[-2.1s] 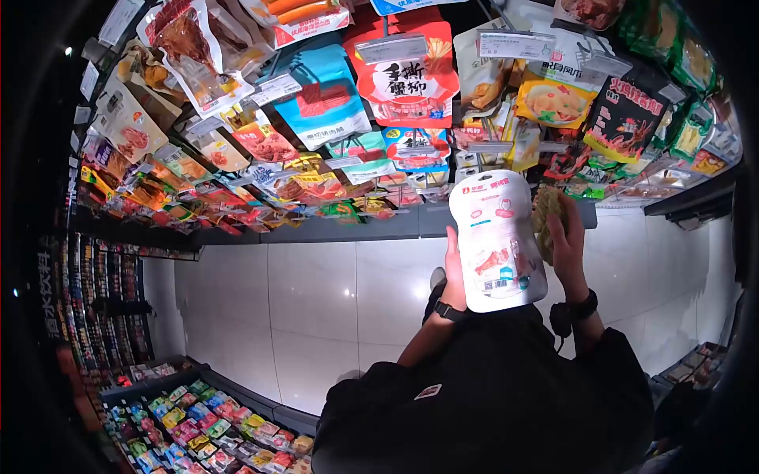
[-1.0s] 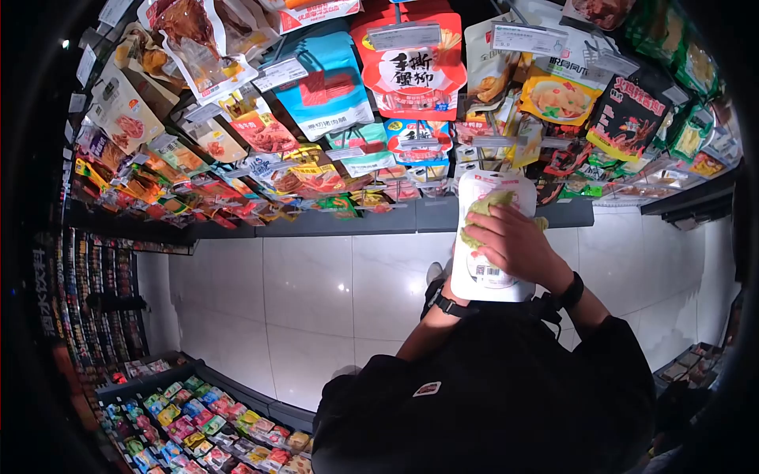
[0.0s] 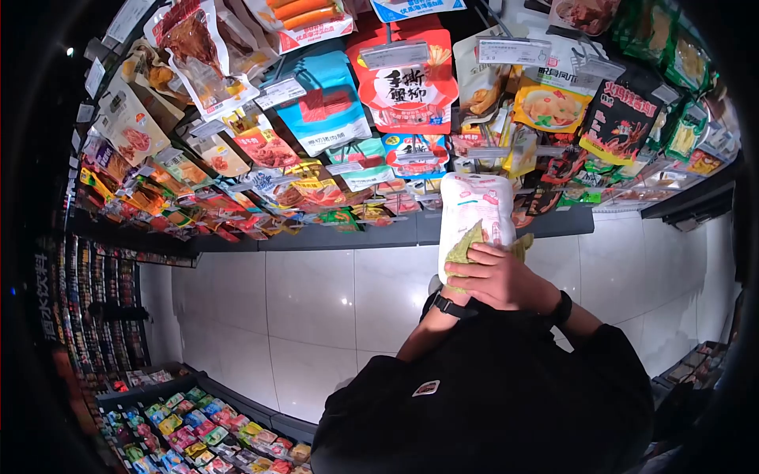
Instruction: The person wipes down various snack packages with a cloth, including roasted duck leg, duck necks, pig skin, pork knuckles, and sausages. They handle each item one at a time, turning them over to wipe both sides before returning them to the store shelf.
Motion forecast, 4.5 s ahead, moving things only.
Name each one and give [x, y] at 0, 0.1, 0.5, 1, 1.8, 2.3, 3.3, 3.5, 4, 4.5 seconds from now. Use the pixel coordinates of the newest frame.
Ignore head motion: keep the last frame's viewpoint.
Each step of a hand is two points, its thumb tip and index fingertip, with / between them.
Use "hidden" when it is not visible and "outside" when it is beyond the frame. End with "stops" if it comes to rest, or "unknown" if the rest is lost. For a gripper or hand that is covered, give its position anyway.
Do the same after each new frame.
white roasted duck leg package: [483, 235] [483, 234] [480, 230] [460, 227] [518, 200] [529, 193] outside outside outside outside
green cloth: [470, 248] [473, 242] [498, 213] [489, 234] [538, 260] [566, 245] [570, 228] [569, 228] [567, 237] [567, 240]
right hand: [478, 289]/[461, 275] [481, 288]/[463, 274] [498, 245]/[490, 217] [493, 267]/[476, 241] [529, 232]/[529, 216] [567, 210]/[562, 198] [586, 200]/[573, 200] [582, 201]/[569, 199] [580, 208]/[568, 205] [575, 212]/[564, 212]

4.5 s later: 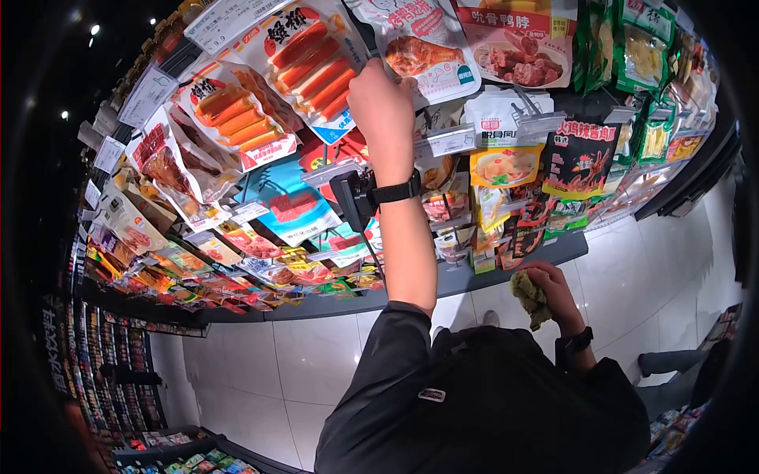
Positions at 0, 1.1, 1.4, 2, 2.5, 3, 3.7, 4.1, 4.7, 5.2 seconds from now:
green cloth: [530, 297] [548, 290] [556, 286] [561, 288] [584, 298] [555, 333] [472, 340] [490, 323] [528, 302] [510, 307]
duck neck package with yellow cat: [518, 30] [520, 22] [512, 26] [587, 55] [563, 222] [503, 310] hidden hidden hidden hidden
left hand: [415, 84]/[389, 77] [523, 60]/[470, 40] [514, 57]/[476, 45] [544, 58]/[536, 39] [532, 247]/[531, 228] [467, 304]/[500, 294] unknown
right hand: [535, 270]/[525, 271] [549, 266]/[539, 268] [554, 262]/[545, 264] [558, 265]/[549, 267] [590, 252]/[569, 253] [544, 310]/[536, 302] [472, 365]/[458, 348] [485, 350]/[477, 330] [528, 320]/[524, 299] [508, 338]/[494, 322]

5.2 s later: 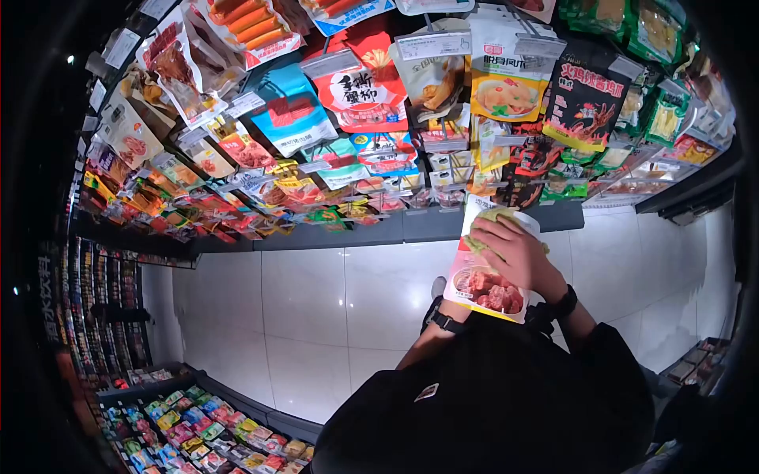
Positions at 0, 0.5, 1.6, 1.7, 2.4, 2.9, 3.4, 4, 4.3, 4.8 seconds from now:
green cloth: [496, 228] [492, 224] [511, 227] [513, 215] [507, 231] [503, 234] [523, 250] [550, 271] [550, 228] [504, 193]
right hand: [491, 262]/[478, 240] [493, 253]/[482, 233] [516, 255]/[504, 226] [520, 237]/[508, 208] [513, 243]/[504, 213] [510, 250]/[500, 222] [525, 231]/[517, 209] [534, 241]/[529, 225] [556, 212]/[553, 197] [494, 229]/[480, 213]

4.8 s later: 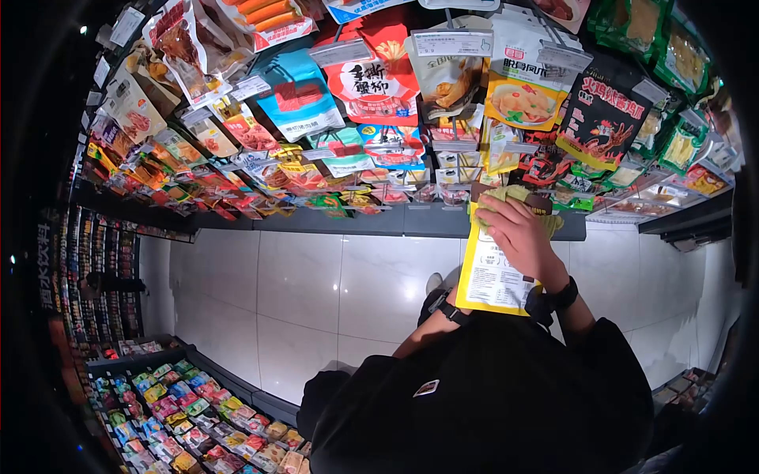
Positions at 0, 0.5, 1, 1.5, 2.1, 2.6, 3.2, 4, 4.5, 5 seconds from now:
green cloth: [510, 204] [515, 201] [499, 232] [486, 244] [500, 233] [518, 233] [516, 237] [549, 242] [575, 265] [589, 248]
duck neck package with yellow cat: hidden hidden hidden [494, 235] [482, 215] [479, 218] [479, 213] [534, 238] [562, 250] [577, 224]
right hand: [495, 240]/[482, 221] [508, 230]/[499, 210] [496, 265]/[480, 244] [482, 282]/[465, 273] [500, 275]/[490, 258] [519, 261]/[516, 232] [512, 270]/[504, 243] [540, 261]/[531, 236] [567, 268]/[572, 239] [600, 240]/[593, 227]

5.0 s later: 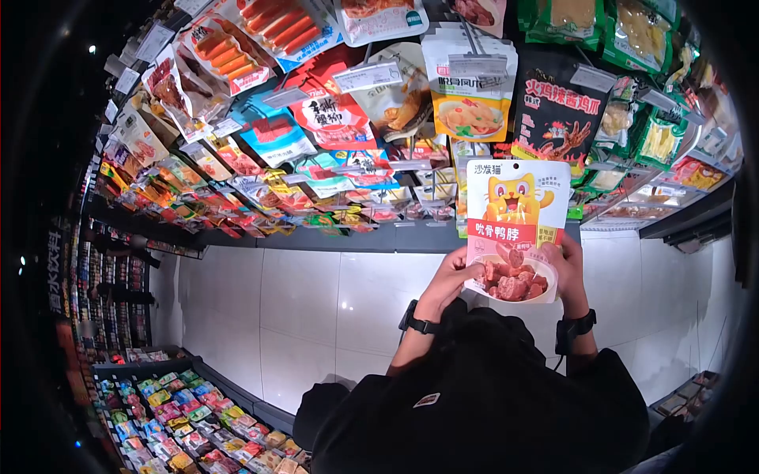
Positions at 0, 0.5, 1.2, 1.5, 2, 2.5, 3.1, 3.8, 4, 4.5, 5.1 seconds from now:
green cloth: [527, 255] [537, 233] [543, 215] [544, 214] [538, 212] [538, 223] [530, 222] [553, 259] [579, 265] [593, 262] [593, 253]
duck neck package with yellow cat: [515, 231] [479, 151] outside outside outside outside outside stops
green pig skin package: [566, 18] [566, 18] [566, 18] [566, 18] [566, 18] [566, 18] [566, 18] [566, 18] [566, 18] outside [640, 18]
left hand: [487, 266]/[488, 243] [463, 203]/[463, 189] [467, 25]/[464, 17] [480, 12]/[476, 3] [476, 10]/[469, 2] [470, 8]/[435, 4] [526, 188]/[521, 139] [576, 73]/[556, 30] [576, 30]/outside [581, 22]/[564, 12] [616, 19]/[611, 7]
right hand: [547, 246]/[540, 234] [540, 196]/[539, 178] [563, 194]/[554, 188] [560, 191]/[551, 186] [549, 191]/[542, 186] [549, 201]/[541, 197] [529, 223]/[524, 218] [559, 239]/[552, 235] [586, 245]/[578, 240] [597, 242]/[590, 239] [597, 231]/[590, 229]

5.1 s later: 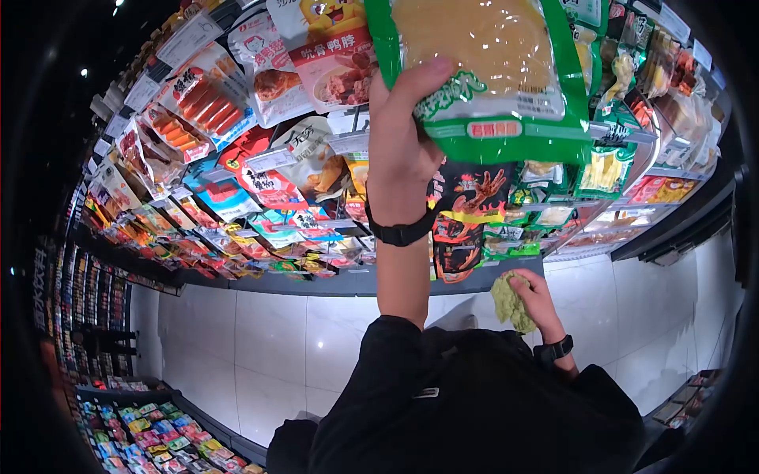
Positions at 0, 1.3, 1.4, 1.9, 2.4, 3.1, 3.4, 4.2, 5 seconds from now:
green cloth: [511, 302] [512, 280] [511, 264] [468, 281] [446, 287] [447, 317] [463, 295] [458, 270] [453, 265]
green pig skin package: [480, 53] [504, 301] [497, 305] [449, 309] [429, 316] [428, 296] [438, 292] [464, 277] [454, 270]
left hand: [434, 74]/[438, 56] [483, 312]/[501, 298] [480, 315]/[500, 304] [430, 298]/[457, 296] [415, 304]/[439, 300] [432, 300]/[453, 287] [439, 297]/[460, 285] [445, 283]/[464, 270] [444, 280]/[461, 263]
right hand: [515, 281]/[508, 278] [497, 306]/[485, 284] [496, 291]/[487, 266] [452, 296]/[453, 268] [426, 316]/[422, 290] [445, 343]/[431, 320] [462, 326]/[450, 302] [454, 312]/[432, 292] [449, 302]/[432, 286]

